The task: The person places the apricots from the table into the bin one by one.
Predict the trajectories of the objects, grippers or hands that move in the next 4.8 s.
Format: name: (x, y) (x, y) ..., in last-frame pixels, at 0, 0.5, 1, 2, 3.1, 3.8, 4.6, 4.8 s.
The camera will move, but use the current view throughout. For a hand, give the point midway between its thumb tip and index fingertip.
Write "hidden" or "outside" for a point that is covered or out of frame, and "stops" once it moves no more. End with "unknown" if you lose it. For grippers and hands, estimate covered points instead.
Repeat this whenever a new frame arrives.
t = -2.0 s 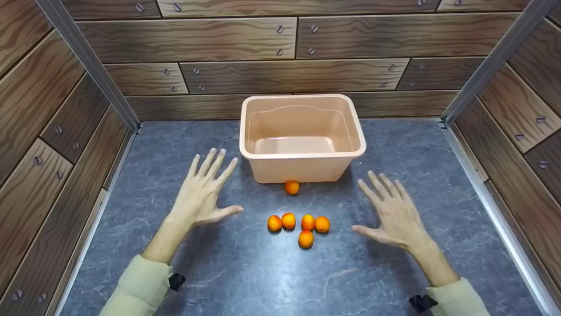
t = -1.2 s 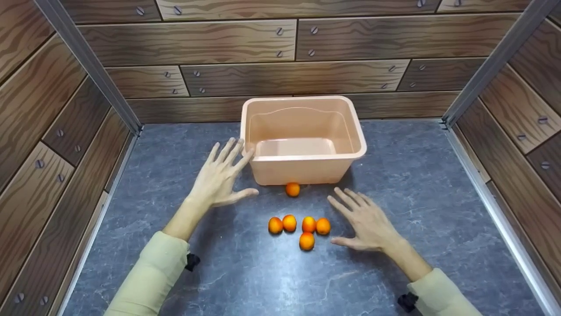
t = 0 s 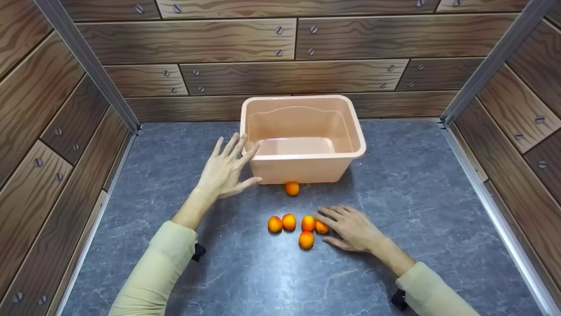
orange apricot: (322, 226) (324, 227) (324, 226) (324, 197) (325, 157) (327, 140) (259, 144) (259, 144)
right hand: (325, 229) (327, 229) (328, 227) (327, 200) (328, 161) (329, 146) (338, 141) (337, 140)

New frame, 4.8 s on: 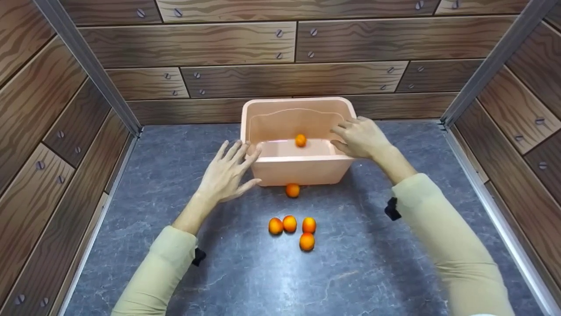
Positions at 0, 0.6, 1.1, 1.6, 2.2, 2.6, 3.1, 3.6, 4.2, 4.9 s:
orange apricot: (309, 226) (309, 226) (309, 226) (309, 226) (309, 226) (309, 226) (309, 226) (309, 225) (310, 223) (314, 209)
right hand: (338, 142) (336, 153) (331, 174) (327, 196) (322, 219) (319, 225) (316, 228) (314, 228) (317, 225) (321, 212)

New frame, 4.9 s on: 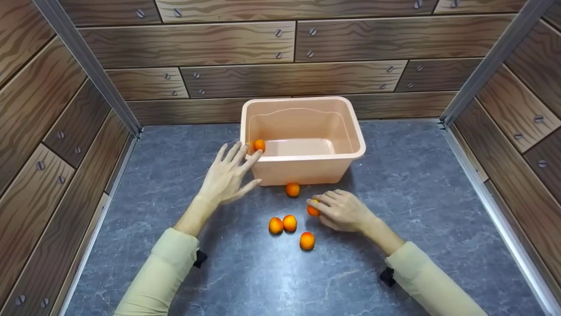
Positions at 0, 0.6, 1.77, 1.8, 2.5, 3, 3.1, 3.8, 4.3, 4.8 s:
orange apricot: (314, 208) (316, 192) (320, 151) (320, 151) (315, 139) (320, 134) (320, 134) hidden hidden hidden
right hand: (321, 211) (323, 195) (325, 156) (325, 155) (322, 143) (326, 139) (326, 139) (325, 148) (325, 167) (325, 187)

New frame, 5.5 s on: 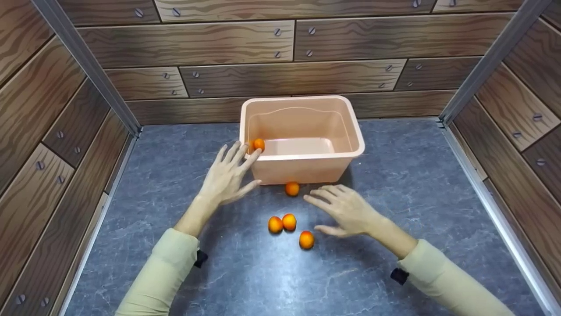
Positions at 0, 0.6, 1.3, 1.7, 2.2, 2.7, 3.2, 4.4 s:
orange apricot: (307, 240) (307, 240) (307, 240) (307, 242) (309, 231) (311, 212) (316, 191) (326, 143)
right hand: (317, 216) (313, 235) (310, 244) (308, 245) (311, 235) (313, 216) (317, 195) (327, 148)

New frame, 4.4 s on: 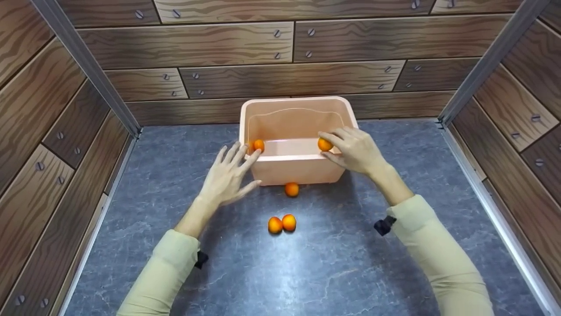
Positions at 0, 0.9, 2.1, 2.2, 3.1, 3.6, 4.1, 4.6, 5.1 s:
orange apricot: (292, 189) (292, 189) (292, 189) (292, 189) (292, 189) (292, 189) (289, 192) (289, 199) (290, 202)
right hand: (327, 148) (324, 139) (317, 162) (316, 167) (303, 197) (300, 201) (297, 202) stops

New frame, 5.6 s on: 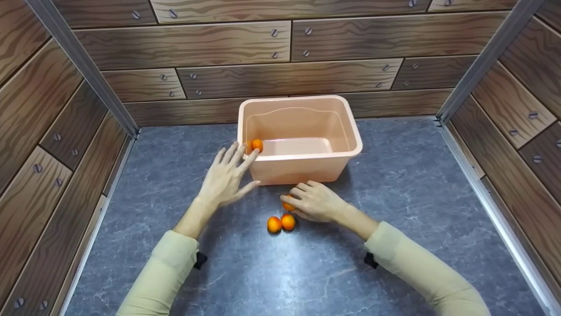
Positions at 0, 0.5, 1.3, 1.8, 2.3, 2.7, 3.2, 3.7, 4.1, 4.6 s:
orange apricot: (289, 205) (293, 199) (298, 181) (303, 158) (305, 144) (307, 139) stops
right hand: (294, 208) (298, 203) (302, 186) (307, 164) (309, 150) (313, 146) (312, 143) (312, 142) (311, 147) (308, 163)

